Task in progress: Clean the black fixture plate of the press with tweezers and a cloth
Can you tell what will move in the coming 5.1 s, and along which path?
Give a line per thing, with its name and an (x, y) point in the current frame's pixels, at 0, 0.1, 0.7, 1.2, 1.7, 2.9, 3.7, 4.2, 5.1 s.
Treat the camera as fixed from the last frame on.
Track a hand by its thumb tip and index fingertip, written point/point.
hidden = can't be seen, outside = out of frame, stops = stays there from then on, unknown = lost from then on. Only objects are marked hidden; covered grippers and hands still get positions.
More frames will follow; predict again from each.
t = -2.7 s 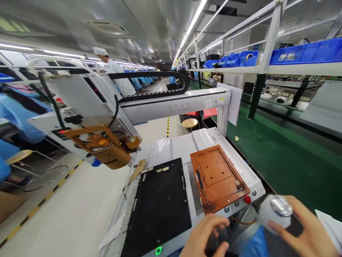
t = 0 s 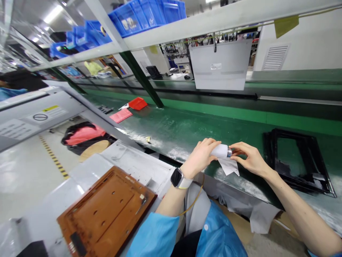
white solvent bottle with metal cap: (221, 151) (221, 151) (223, 154) (223, 155) (224, 155) (224, 154) (216, 154) (205, 146) (204, 146)
left hand: (216, 158)/(221, 143) (215, 159)/(221, 143) (216, 161)/(222, 145) (215, 161)/(223, 147) (216, 159)/(224, 147) (216, 156)/(223, 149) (218, 162)/(217, 148) (208, 151)/(204, 141) (209, 221)/(213, 217)
right hand: (232, 157)/(229, 150) (232, 157)/(229, 150) (232, 160)/(230, 153) (232, 161)/(230, 156) (232, 161)/(231, 155) (232, 160)/(231, 155) (233, 155)/(231, 153) (230, 155)/(230, 157) (219, 162)/(213, 163)

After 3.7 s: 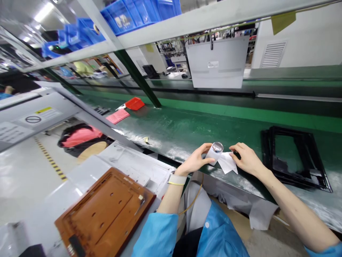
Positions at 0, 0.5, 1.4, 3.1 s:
white cloth: (228, 163) (226, 162) hidden (136, 255)
white solvent bottle with metal cap: (214, 153) (203, 145) stops
pink tweezers: hidden hidden (248, 158) (150, 241)
left hand: (216, 160)/(215, 146) (206, 150)/(202, 140) (208, 219)/(212, 215) outside/(139, 245)
right hand: (231, 153)/(230, 151) (228, 154)/(228, 156) (217, 160)/(211, 162) (154, 233)/(171, 232)

